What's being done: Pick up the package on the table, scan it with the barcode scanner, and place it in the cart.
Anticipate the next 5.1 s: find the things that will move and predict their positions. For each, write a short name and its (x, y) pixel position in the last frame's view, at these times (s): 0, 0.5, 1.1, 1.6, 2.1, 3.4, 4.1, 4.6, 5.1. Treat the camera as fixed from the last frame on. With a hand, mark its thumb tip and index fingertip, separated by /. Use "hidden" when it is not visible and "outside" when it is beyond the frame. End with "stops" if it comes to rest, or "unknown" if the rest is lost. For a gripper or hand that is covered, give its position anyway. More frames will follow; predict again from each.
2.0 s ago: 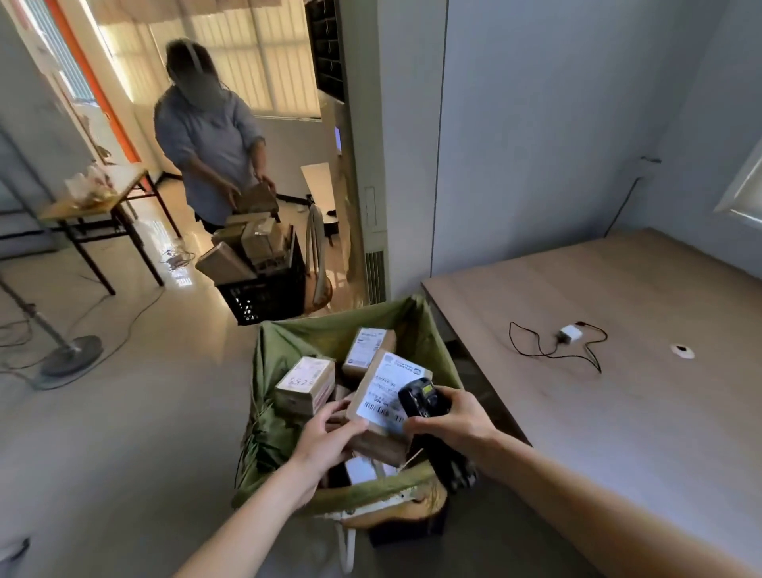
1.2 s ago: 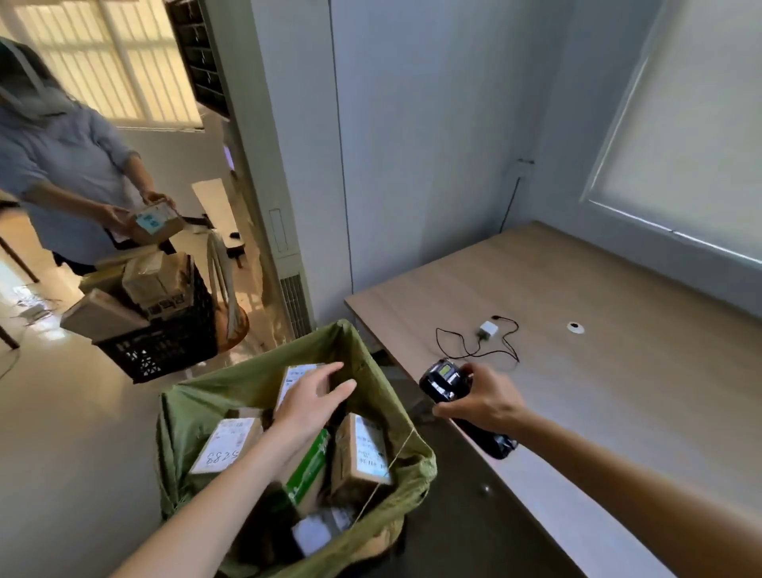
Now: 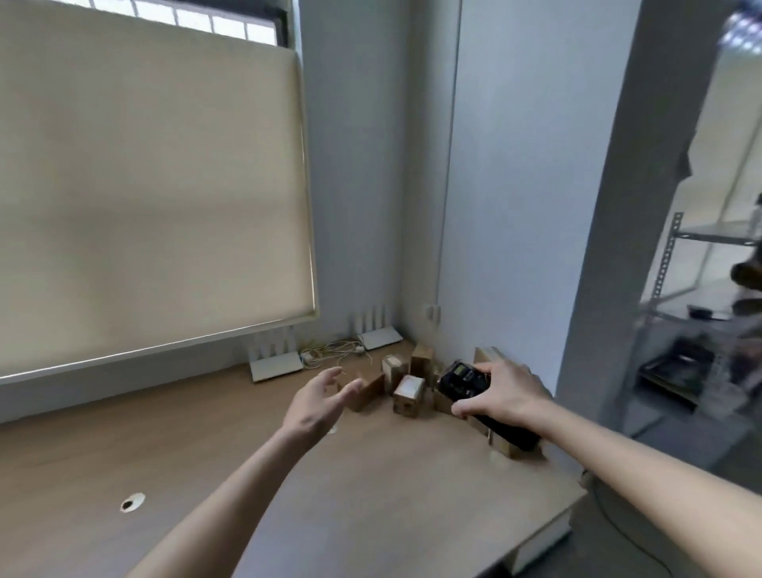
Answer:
black handheld barcode scanner: (486, 404) (545, 391) (526, 373) (515, 372) (501, 347) (408, 356) (392, 374) (344, 401) outside
small flat cardboard box with white label: (488, 359) (488, 359) (488, 359) (496, 360) (479, 337) (349, 358) (325, 378) (266, 415) outside
left hand: (362, 381)/(343, 370) (445, 359)/(432, 353) (476, 344)/(467, 341) (496, 349)/(486, 344) (469, 328)/(462, 333) (330, 338)/(331, 336) (301, 356)/(300, 355) (231, 396)/(228, 393) outside
right hand: (450, 412)/(460, 389) (515, 387)/(528, 375) (506, 361)/(522, 368) (501, 356)/(513, 369) (489, 334)/(499, 339) (392, 366)/(392, 351) (375, 389)/(369, 368) (324, 421)/(319, 395) outside

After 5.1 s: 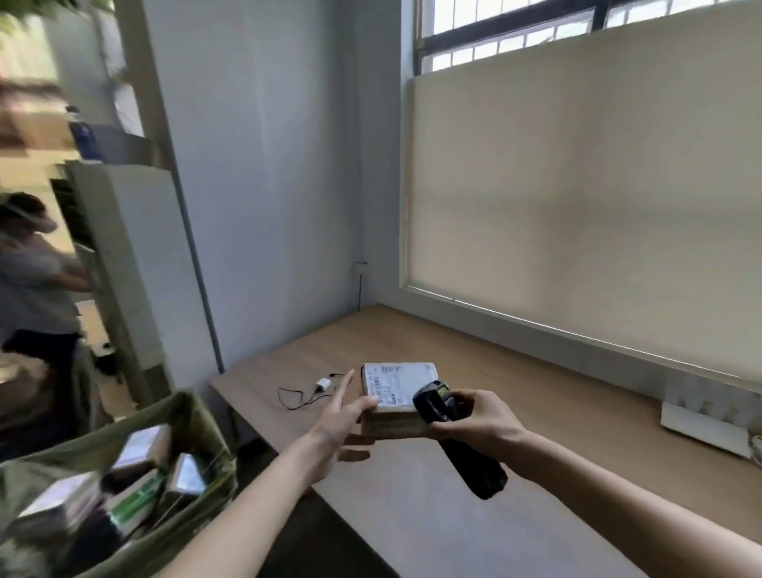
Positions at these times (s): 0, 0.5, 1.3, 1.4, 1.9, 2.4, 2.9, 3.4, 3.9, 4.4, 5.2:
black handheld barcode scanner: (458, 439) (178, 438) (162, 427) (173, 426) (205, 405) (298, 376) outside hidden hidden outside outside
small flat cardboard box with white label: (399, 399) (132, 441) (142, 442) (157, 451) stops
left hand: (380, 398)/(358, 372) (95, 452)/(88, 445) (132, 434)/(120, 439) (134, 436)/(120, 443) (131, 400)/(133, 396) (243, 352)/(250, 345) (572, 440)/(575, 422) outside outside outside outside
right hand: (430, 433)/(433, 418) (133, 448)/(162, 427) (136, 433)/(148, 418) (147, 432)/(160, 418) (175, 411)/(203, 386) (275, 378)/(294, 367) (648, 560)/(699, 556) outside unknown

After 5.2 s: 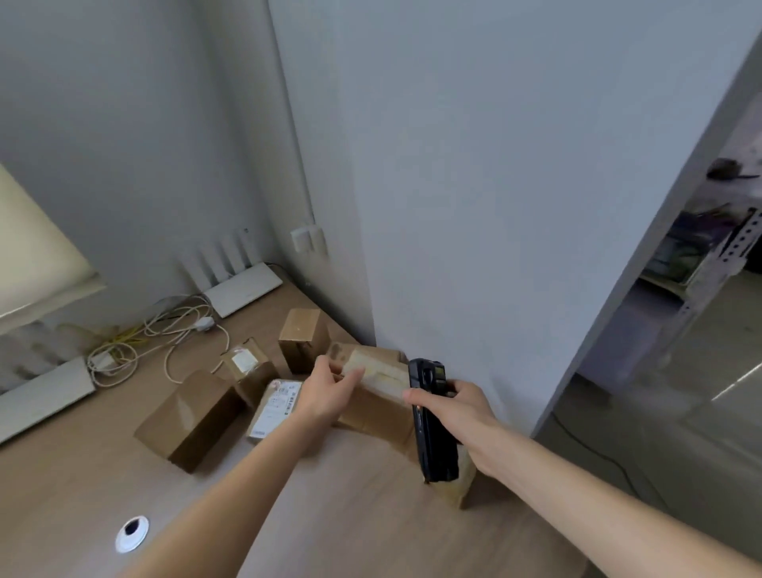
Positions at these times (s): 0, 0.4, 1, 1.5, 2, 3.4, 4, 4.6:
black handheld barcode scanner: (433, 420) outside hidden hidden hidden hidden hidden hidden
flat taped cardboard box with white label: (379, 393) (166, 563) hidden hidden hidden hidden hidden hidden
left hand: (362, 366)/(344, 370) (108, 566)/(105, 504) unknown
right hand: (402, 395)/(422, 388) outside/(265, 523) unknown

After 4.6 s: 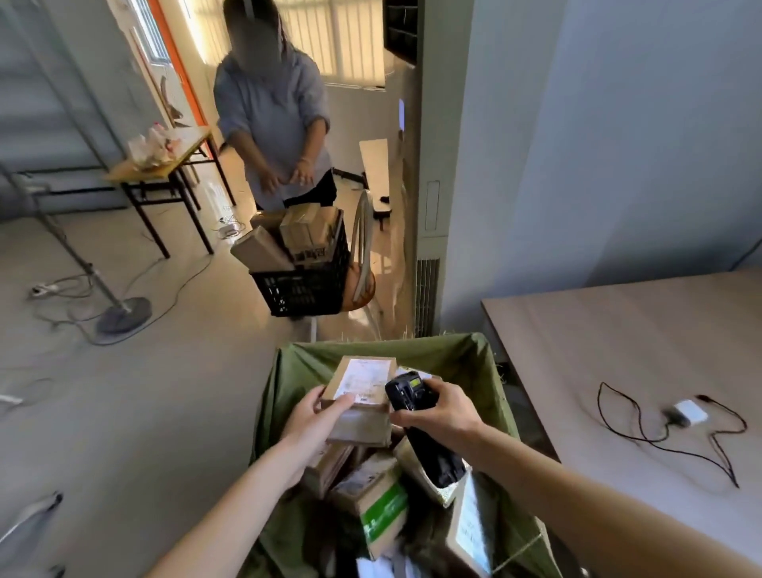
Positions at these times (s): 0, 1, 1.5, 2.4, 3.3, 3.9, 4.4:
black handheld barcode scanner: (425, 428) outside hidden hidden hidden hidden hidden
flat taped cardboard box with white label: (361, 398) (340, 447) stops
left hand: (352, 395)/(336, 387) outside/(664, 456) unknown
right hand: (390, 423)/(406, 404) outside unknown

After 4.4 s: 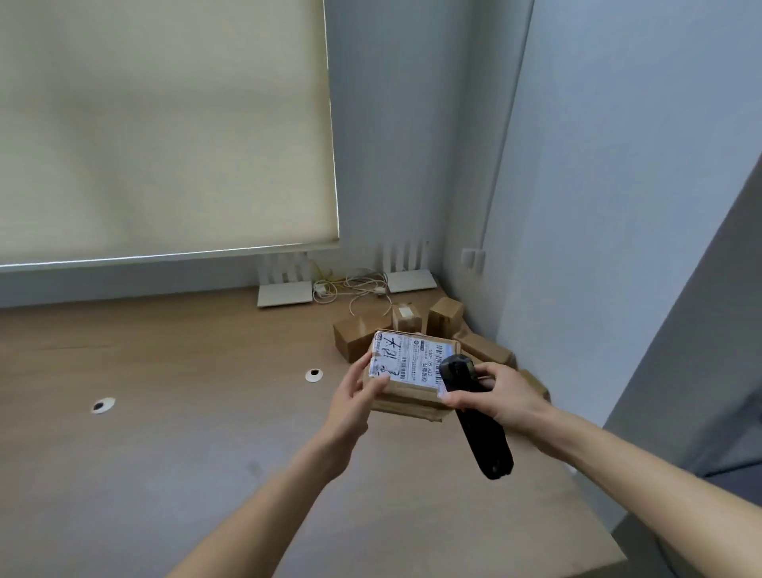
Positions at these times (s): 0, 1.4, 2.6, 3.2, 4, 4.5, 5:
black handheld barcode scanner: (476, 416) (187, 357) hidden hidden hidden hidden outside
yellow-taped cardboard box with handwritten label: (411, 374) outside hidden hidden hidden hidden hidden
left hand: (390, 375)/(379, 351) outside unknown
right hand: (441, 404)/(459, 370) (123, 404)/(145, 350) unknown

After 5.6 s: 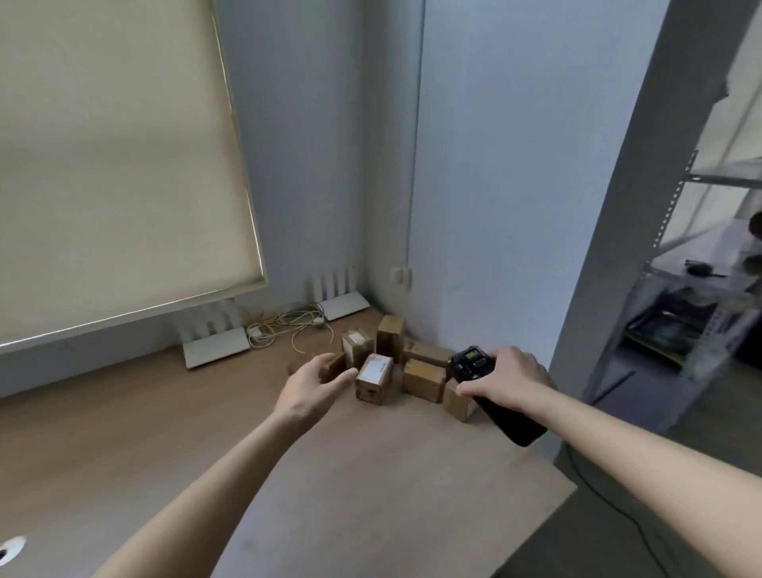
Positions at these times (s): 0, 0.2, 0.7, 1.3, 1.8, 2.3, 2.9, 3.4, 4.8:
black handheld barcode scanner: (497, 396) (510, 378) (516, 393) (486, 387) (485, 394) (480, 377) (457, 356) (417, 328) outside
brown cardboard box with handwritten label: (460, 400) (460, 400) (460, 400) (465, 384) (455, 392) (444, 379) (382, 353) (333, 337) hidden
left hand: (356, 369)/(335, 356) (390, 350)/(377, 341) (444, 373)/(430, 369) (460, 393)/(446, 394) (442, 395)/(431, 396) (423, 370)/(416, 373) (354, 334)/(350, 334) (301, 310)/(294, 315) unknown
right hand: (454, 390)/(478, 373) (475, 372)/(496, 364) (490, 388)/(506, 381) (468, 385)/(476, 377) (468, 388)/(476, 381) (460, 367)/(468, 365) (426, 365)/(432, 346) (394, 351)/(388, 322) unknown

